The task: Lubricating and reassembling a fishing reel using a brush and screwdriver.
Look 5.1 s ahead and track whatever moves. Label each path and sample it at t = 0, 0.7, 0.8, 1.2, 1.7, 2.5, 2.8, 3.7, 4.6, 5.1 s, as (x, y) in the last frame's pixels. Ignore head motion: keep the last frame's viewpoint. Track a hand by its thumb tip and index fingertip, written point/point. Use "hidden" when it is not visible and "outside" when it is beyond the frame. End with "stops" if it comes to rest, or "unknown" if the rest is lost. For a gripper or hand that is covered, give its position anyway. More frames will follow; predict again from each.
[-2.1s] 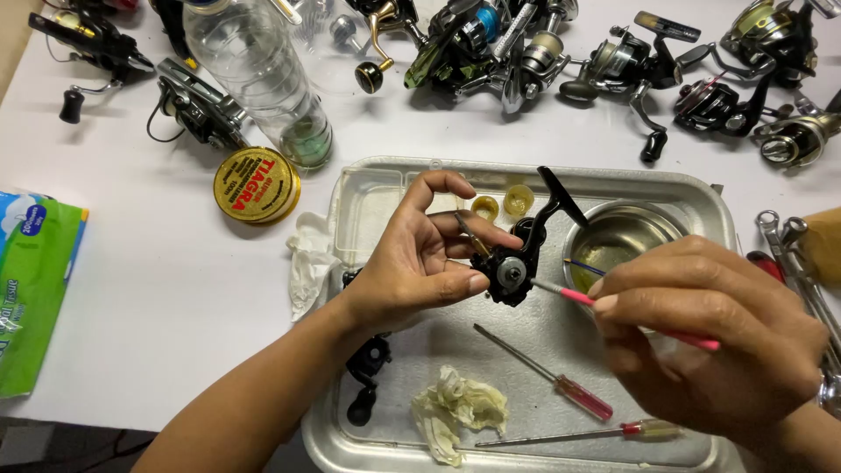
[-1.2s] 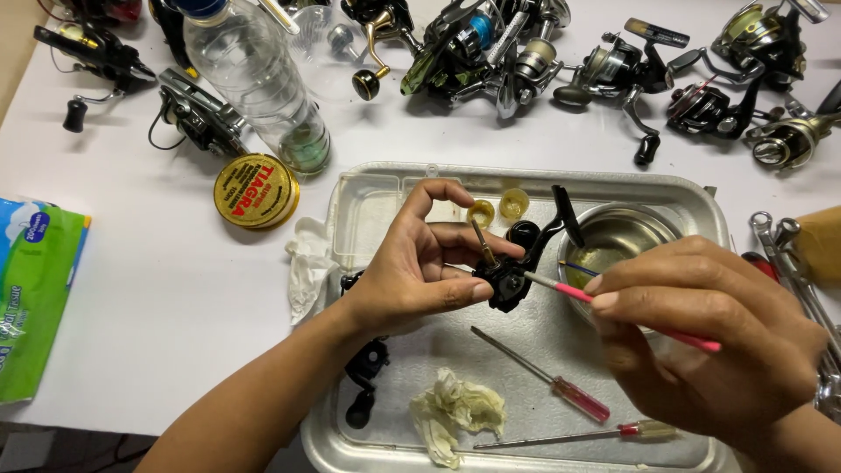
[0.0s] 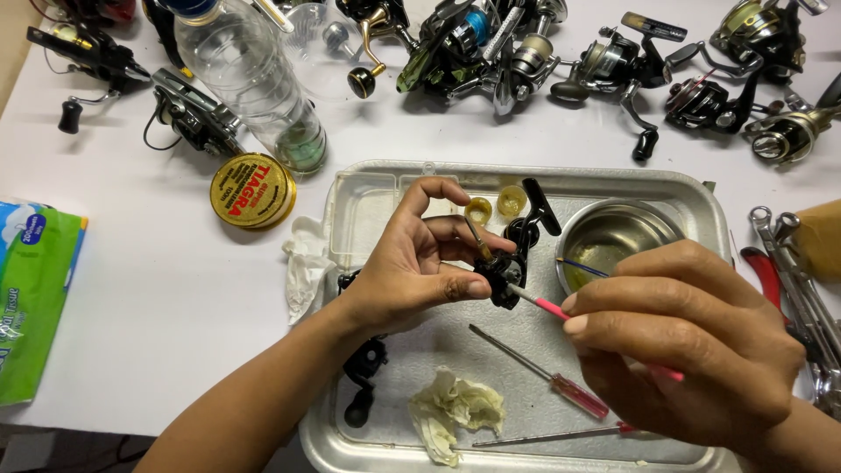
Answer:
black fishing reel body with exposed shaft: (507, 271) (506, 268) (507, 269) (506, 268) (506, 269) (510, 276) (511, 280) (516, 303) stops
pink-handled small brush: (591, 328) (576, 338) (587, 338) (581, 333) (603, 317) (634, 318) (655, 321) (621, 307) (626, 342) (630, 345)
left hand: (486, 289)/(463, 212) (484, 285)/(462, 209) (485, 284)/(462, 210) (483, 282)/(462, 208) (478, 276)/(461, 210) (473, 282)/(466, 215) (474, 283)/(468, 218) (494, 304)/(479, 237) (507, 335)/(487, 246) (509, 336)/(487, 245)
right hand: (579, 328)/(576, 324) (563, 354)/(562, 337) (575, 342)/(569, 333) (563, 331)/(563, 328) (591, 318)/(589, 314) (617, 314)/(612, 313) (627, 311)/(636, 315) (600, 299)/(609, 308) (616, 354)/(604, 340) (618, 351)/(606, 344)

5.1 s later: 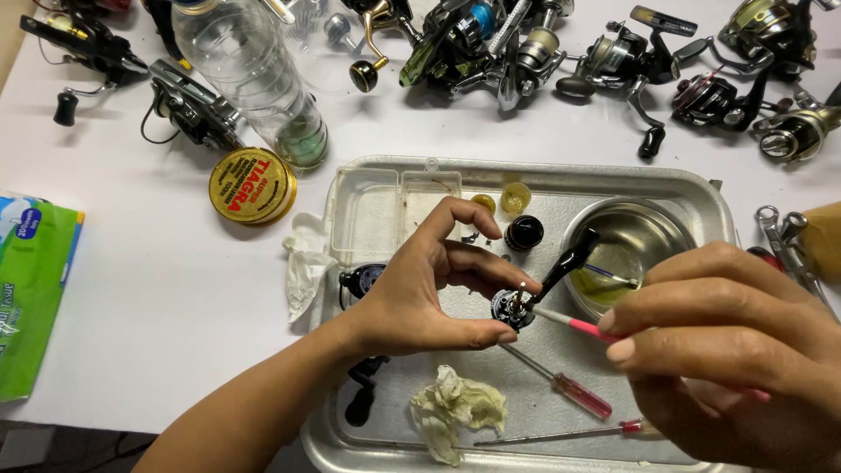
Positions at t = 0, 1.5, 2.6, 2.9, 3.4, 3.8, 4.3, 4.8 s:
pink-handled small brush: (641, 351) (615, 319) (638, 322) (623, 329) (611, 341) (614, 329) (620, 329) (631, 343)
left hand: (513, 338)/(492, 245) (511, 348)/(504, 268) (509, 344)/(498, 260) stops
right hand: (628, 356)/(616, 350) (599, 317)/(606, 323) (629, 320)/(622, 318) (600, 325)/(610, 326) (597, 340)/(596, 332) (594, 319)/(600, 320) (603, 328)/(603, 324) (622, 351)/(613, 341)

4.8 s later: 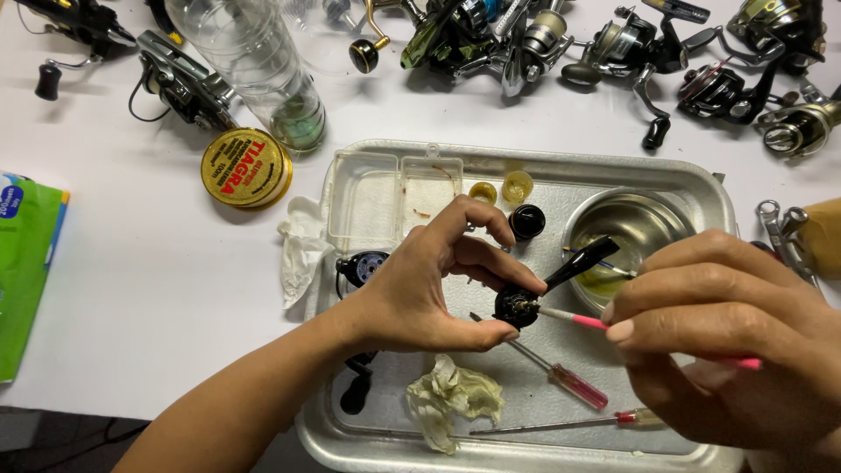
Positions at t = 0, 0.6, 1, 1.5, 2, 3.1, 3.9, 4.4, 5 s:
black fishing reel body with exposed shaft: (520, 304) (518, 313) (515, 319) (513, 322) stops
pink-handled small brush: (641, 335) (627, 293) (611, 303) (617, 308) (608, 300) (603, 276) (600, 265) (601, 283) (607, 314)
left hand: (510, 337)/(505, 251) (508, 339)/(510, 268) (504, 347)/(513, 272) (503, 350)/(511, 272) stops
right hand: (632, 343)/(622, 333) (622, 294)/(620, 286) (619, 314)/(596, 299) (619, 316)/(593, 313) (603, 308)/(594, 293) (597, 286)/(612, 260) (597, 274)/(600, 253) (599, 306)/(590, 292) (611, 323)/(602, 326)

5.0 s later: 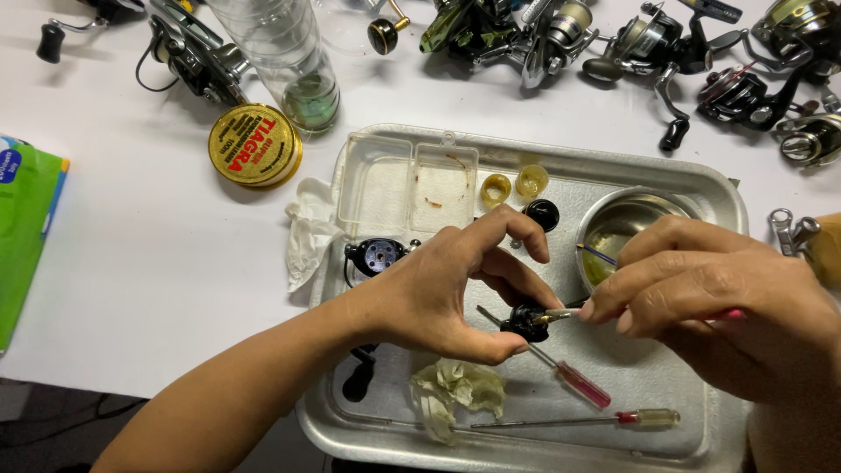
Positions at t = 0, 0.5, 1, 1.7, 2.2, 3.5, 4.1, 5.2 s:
black fishing reel body with exposed shaft: (531, 321) (531, 317) (531, 307) (535, 295) (535, 293) (529, 312) (530, 319) (532, 310)
pink-handled small brush: (639, 313) (643, 299) (645, 311) (622, 356) (632, 359) (661, 261) (632, 268) (645, 261)
left hand: (518, 349)/(536, 267) (520, 346)/(532, 262) (522, 338)/(530, 255) (529, 330)/(522, 248) (532, 326)/(520, 242) (520, 340)/(525, 259) (517, 345)/(530, 267) (523, 339)/(522, 258)
right hand: (644, 322)/(632, 325) (646, 314)/(639, 322) (660, 318)/(632, 323) (616, 380)/(592, 353) (615, 388)/(603, 352) (664, 277)/(663, 246) (634, 283)/(628, 246) (643, 280)/(658, 251)

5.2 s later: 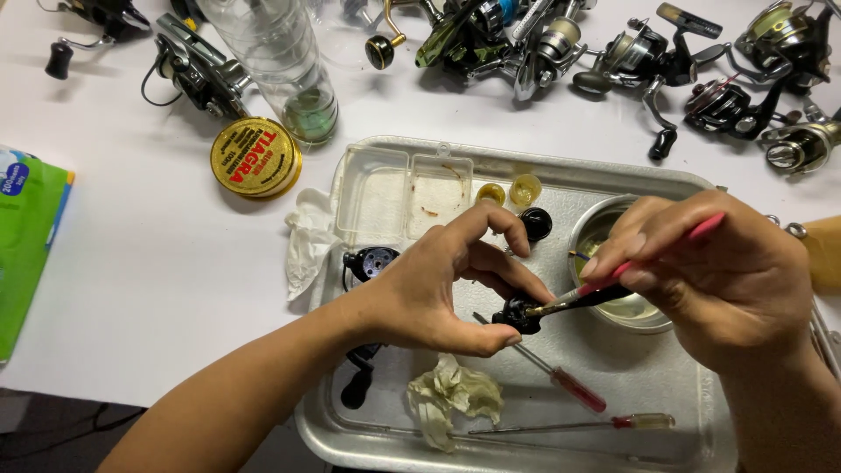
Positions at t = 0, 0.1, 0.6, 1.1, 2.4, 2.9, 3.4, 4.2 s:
black fishing reel body with exposed shaft: (523, 313) (524, 306) (458, 177) (375, 100) (443, 150) stops
pink-handled small brush: (629, 264) (664, 249) (803, 214) (520, 142) hidden hidden hidden hidden
left hand: (515, 341)/(513, 263) (513, 334)/(515, 253) (419, 182)/(392, 122) (326, 120)/(304, 63) (407, 165)/(372, 124) (407, 159)/(376, 128) (409, 155)/(378, 129) (425, 172)/(383, 135)
right hand: (628, 282)/(642, 255) (665, 258)/(674, 241) outside (500, 163)/(495, 121) (460, 188)/(453, 165) (446, 175)/(442, 140) (452, 156)/(451, 142) (458, 168)/(469, 166)

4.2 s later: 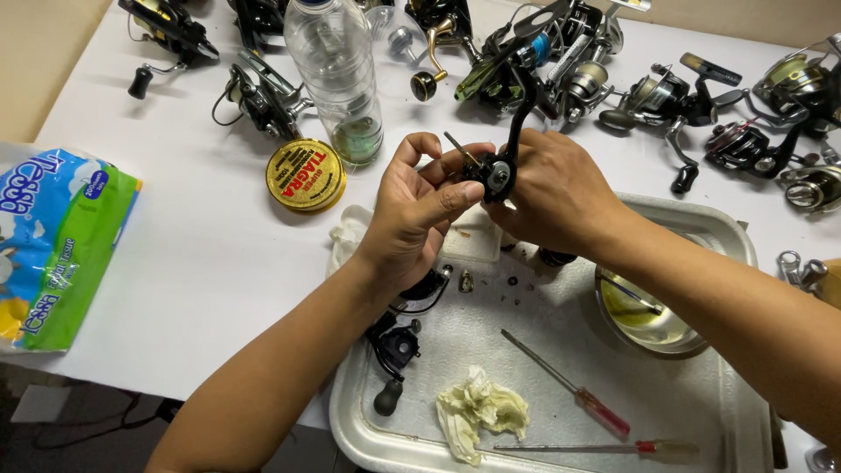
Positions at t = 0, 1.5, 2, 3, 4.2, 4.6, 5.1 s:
black fishing reel body with exposed shaft: (495, 175) (475, 151) (476, 150) (476, 149) (471, 148) (488, 162) (534, 231)
pink-handled small brush: hidden (493, 207) (485, 249) (485, 213) (488, 196) (500, 194) (500, 194)
left hand: (475, 192)/(437, 158) (447, 169)/(408, 138) (448, 168)/(411, 137) (447, 165)/(410, 136) (443, 163)/(408, 135) (458, 169)/(425, 144) (508, 230)/(479, 198)
right hand: (496, 191)/(507, 189) (484, 217)/(488, 186) (480, 260)/(480, 238) (473, 191)/(486, 187) (473, 189)/(501, 181) (563, 199)/(591, 191) (706, 293)/(727, 282)

